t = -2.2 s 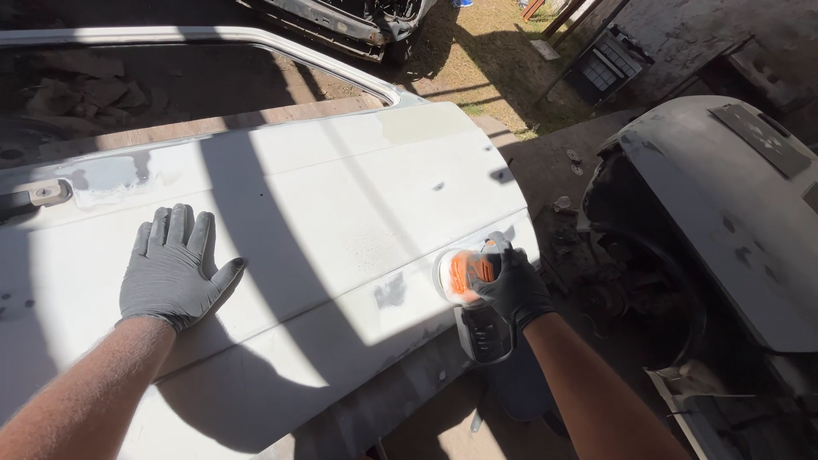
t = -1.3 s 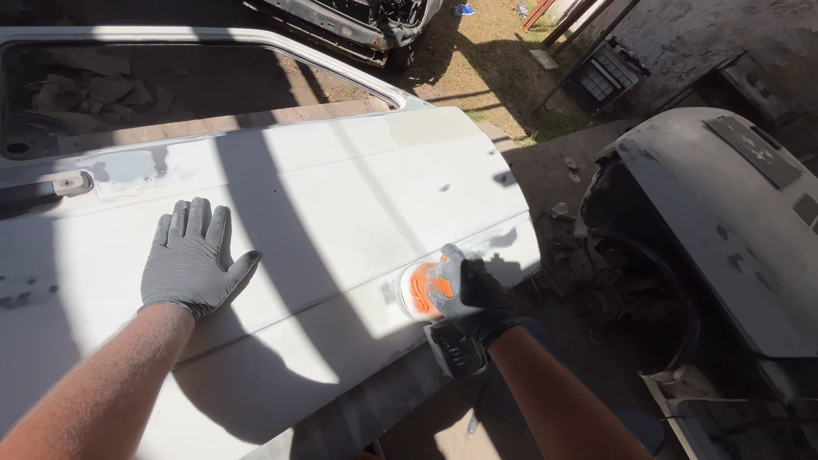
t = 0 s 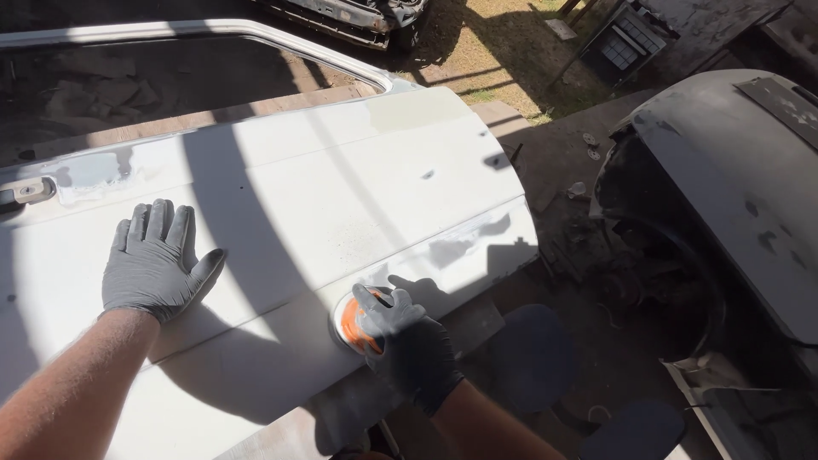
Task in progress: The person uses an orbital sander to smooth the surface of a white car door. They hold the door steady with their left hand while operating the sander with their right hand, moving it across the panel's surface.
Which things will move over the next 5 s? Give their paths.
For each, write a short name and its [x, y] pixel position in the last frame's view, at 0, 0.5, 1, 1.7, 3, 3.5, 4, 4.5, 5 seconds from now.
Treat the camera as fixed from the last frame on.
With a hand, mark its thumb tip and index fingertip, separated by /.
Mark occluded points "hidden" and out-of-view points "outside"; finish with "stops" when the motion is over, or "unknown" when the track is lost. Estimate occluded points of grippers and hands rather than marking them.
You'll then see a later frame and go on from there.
orange and black orbital sander: [367, 325] [457, 274] [458, 280] [432, 302] [435, 320] [478, 265] [461, 284] [422, 308] [461, 278]
left hand: [220, 251]/[183, 219] [252, 276]/[207, 239] [260, 281]/[214, 249] [261, 279]/[216, 251] [263, 279]/[221, 258] stops
right hand: [364, 343]/[363, 283] [450, 277]/[459, 243] [459, 293]/[462, 245] [437, 319]/[428, 274] [444, 343]/[438, 302] [481, 276]/[486, 223] [456, 292]/[468, 240] [424, 324]/[424, 287] [465, 285]/[467, 236]

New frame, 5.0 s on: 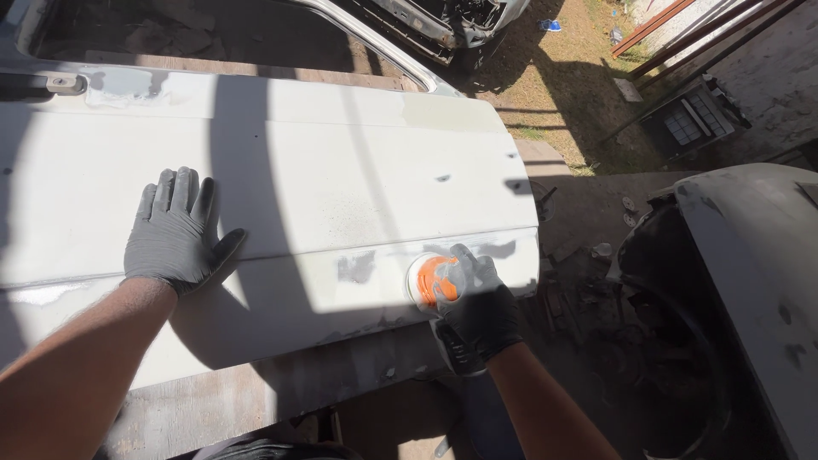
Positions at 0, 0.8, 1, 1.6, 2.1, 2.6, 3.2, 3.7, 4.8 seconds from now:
orange and black orbital sander: [441, 289] [446, 306] [435, 295] [413, 287] [457, 328] [426, 306] [366, 298] [419, 327] [387, 296]
left hand: [241, 231]/[205, 200] [244, 231]/[206, 192] [242, 233]/[205, 195] [242, 234]/[206, 194] [243, 231]/[205, 200] [241, 232]/[204, 195] [247, 234]/[215, 183] stops
right hand: [443, 297]/[458, 248] [444, 333]/[473, 270] [437, 319]/[453, 255] [422, 300]/[421, 253] [456, 344]/[481, 302] [430, 327]/[442, 268] [353, 307]/[381, 268] [418, 332]/[448, 294] [385, 306]/[412, 261]

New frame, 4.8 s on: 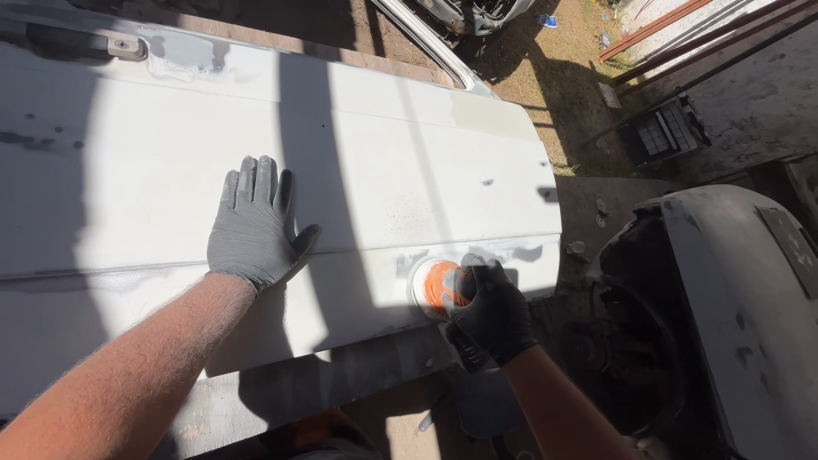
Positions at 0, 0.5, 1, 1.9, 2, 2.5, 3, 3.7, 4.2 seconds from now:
orange and black orbital sander: [445, 294] [472, 284] [441, 289] [448, 302] [452, 299] [475, 285] [435, 286] [477, 313] [501, 288]
left hand: [319, 227]/[287, 175] [320, 228]/[289, 175] [321, 230]/[291, 177] [321, 229]/[293, 175] [322, 230]/[293, 176] [323, 230]/[294, 176] [322, 228]/[295, 174] [327, 235]/[298, 178] [388, 328]/[392, 269]
right hand: [444, 303]/[469, 263] [472, 285]/[494, 252] [437, 286]/[465, 251] [446, 307]/[474, 270] [449, 302]/[477, 266] [478, 284]/[501, 257] [433, 289]/[458, 249] [472, 313]/[502, 280] [500, 285]/[524, 255]

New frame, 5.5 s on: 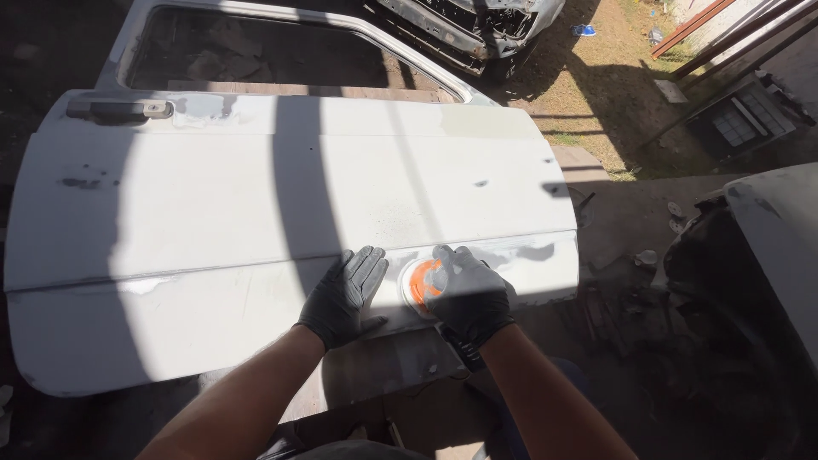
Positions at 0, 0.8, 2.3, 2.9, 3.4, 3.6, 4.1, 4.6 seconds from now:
orange and black orbital sander: [432, 290] [356, 296] [329, 299] [358, 295] [360, 293] [369, 291] [363, 287] [303, 298]
left hand: [388, 324]/[385, 264] [230, 182]/[199, 146] stops
right hand: [418, 280]/[440, 249] [340, 304]/[363, 267] [309, 279]/[352, 255] [356, 290]/[380, 252] [357, 287]/[381, 251] [364, 286]/[389, 250] [359, 278]/[387, 246] [291, 300]/[321, 253]

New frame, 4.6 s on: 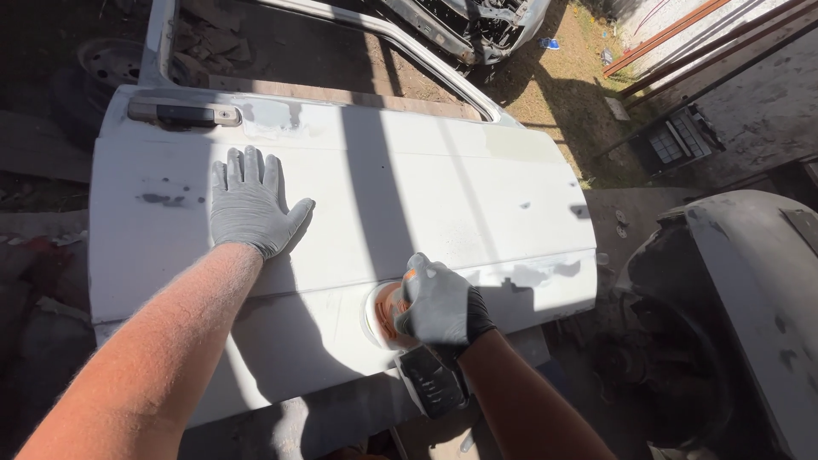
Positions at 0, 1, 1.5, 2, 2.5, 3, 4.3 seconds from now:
orange and black orbital sander: [403, 321] [467, 310] [403, 321] [417, 297] [435, 297] [454, 285] [450, 315]
right hand: [397, 324]/[410, 275] [468, 306]/[485, 267] [412, 327]/[418, 285] [420, 295]/[438, 263] [442, 298]/[456, 259] [456, 307]/[468, 255] [454, 308]/[470, 276]

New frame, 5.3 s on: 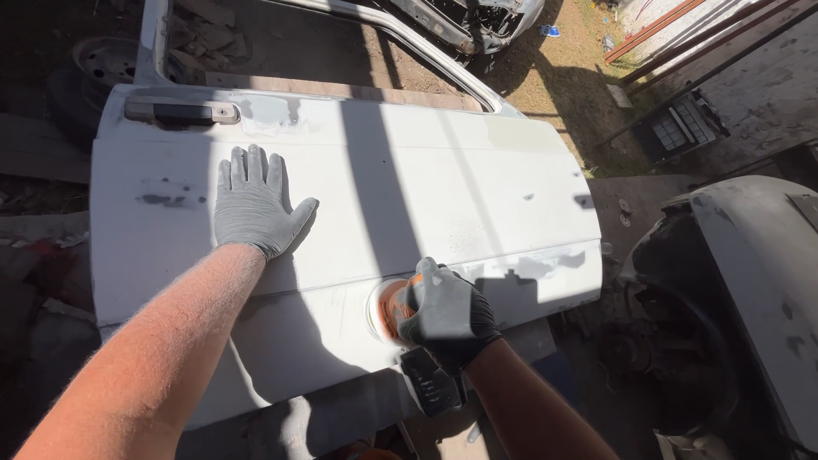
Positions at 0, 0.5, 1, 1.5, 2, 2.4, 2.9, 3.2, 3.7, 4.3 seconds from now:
orange and black orbital sander: [404, 318] [475, 303] [459, 308] [415, 321] [476, 315] [432, 313] [477, 307] [434, 329] [477, 304] [476, 310]
left hand: [311, 202]/[273, 159] [314, 200]/[276, 157] [314, 200]/[276, 157] [312, 200]/[272, 155] [313, 204]/[278, 158] [322, 212]/[301, 159] stops
right hand: [404, 322]/[421, 277] [476, 299]/[496, 271] [457, 308]/[472, 270] [424, 341]/[430, 278] [474, 308]/[503, 305] [433, 305]/[459, 287] [478, 292]/[509, 274] [431, 326]/[463, 292] [480, 296]/[512, 269] [480, 305]/[507, 274]

